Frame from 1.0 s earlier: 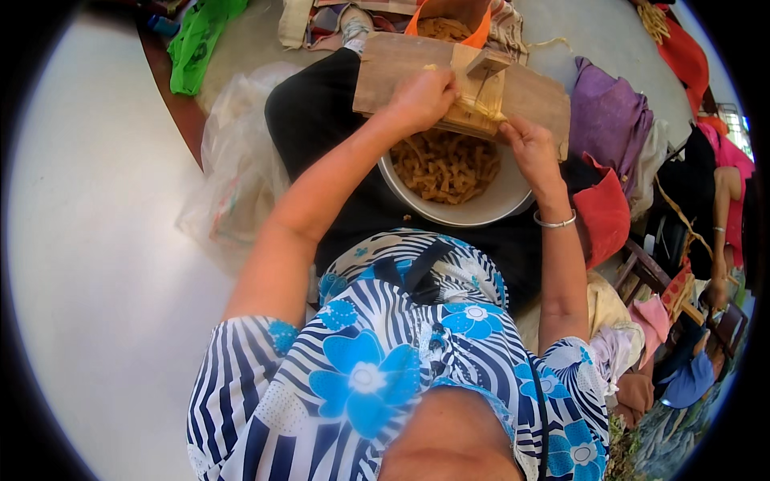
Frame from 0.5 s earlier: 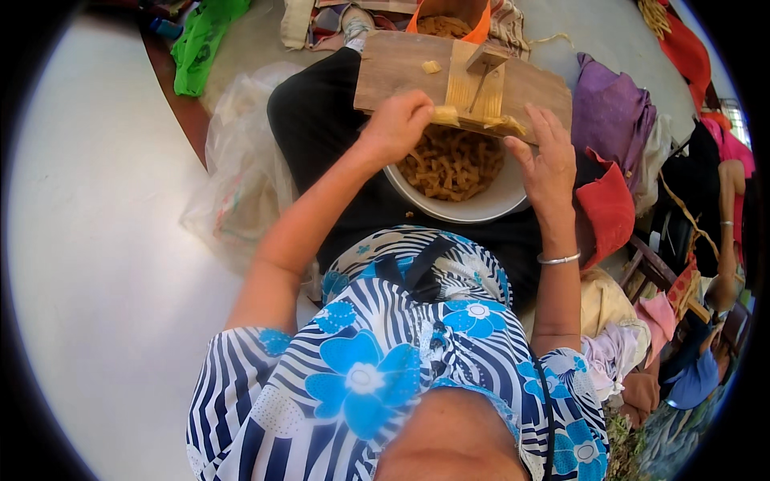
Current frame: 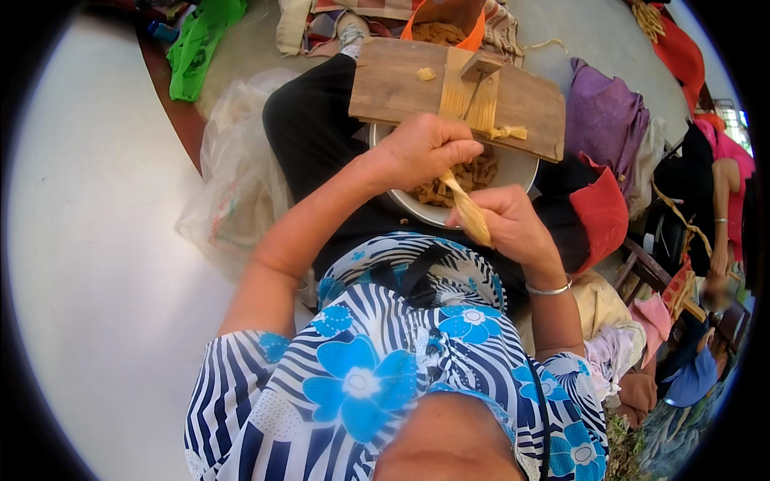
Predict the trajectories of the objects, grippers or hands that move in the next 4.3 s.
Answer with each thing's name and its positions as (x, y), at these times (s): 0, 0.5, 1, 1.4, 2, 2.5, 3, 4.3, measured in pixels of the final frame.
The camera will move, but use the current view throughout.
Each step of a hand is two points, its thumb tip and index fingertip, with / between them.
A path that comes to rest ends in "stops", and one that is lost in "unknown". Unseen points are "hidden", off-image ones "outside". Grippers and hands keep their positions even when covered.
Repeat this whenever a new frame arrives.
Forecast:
long yellow tofu skin strip: (467, 209) (497, 142) (487, 171) (494, 156) (483, 133) (474, 115) (436, 94) (489, 148)
left hand: (472, 148)/(466, 157) (497, 161)/(504, 154) (479, 180)/(490, 160) (483, 154)/(479, 159) (473, 168)/(470, 163) (451, 104)/(455, 106) (428, 86)/(426, 83) (477, 165)/(482, 159)
right hand: (465, 209)/(461, 216) (501, 145)/(496, 123) (489, 168)/(473, 156) (492, 163)/(491, 158) (488, 157)/(479, 150) (505, 116)/(501, 114) (504, 125)/(503, 120) (494, 141)/(492, 135)

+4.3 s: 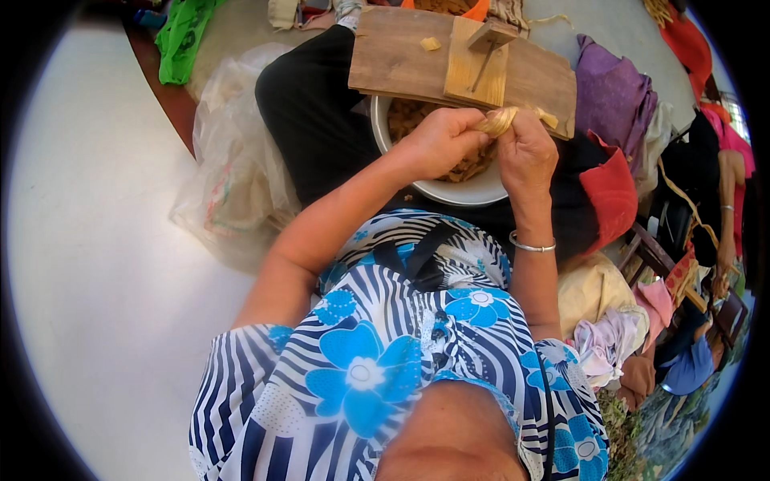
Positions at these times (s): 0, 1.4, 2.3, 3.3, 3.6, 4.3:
long yellow tofu skin strip: (497, 121) (479, 134) (482, 75) (482, 144) hidden hidden
left hand: (483, 139)/(489, 133) (452, 142)/(457, 136) (468, 64)/(467, 62) (499, 91)/(496, 67) (463, 198)/(462, 190) (461, 179)/(460, 172)
right hand: (502, 114)/(500, 108) (524, 115)/(527, 101) (503, 80)/(500, 79) (496, 163)/(491, 165) (471, 206)/(477, 206) (477, 174)/(479, 172)

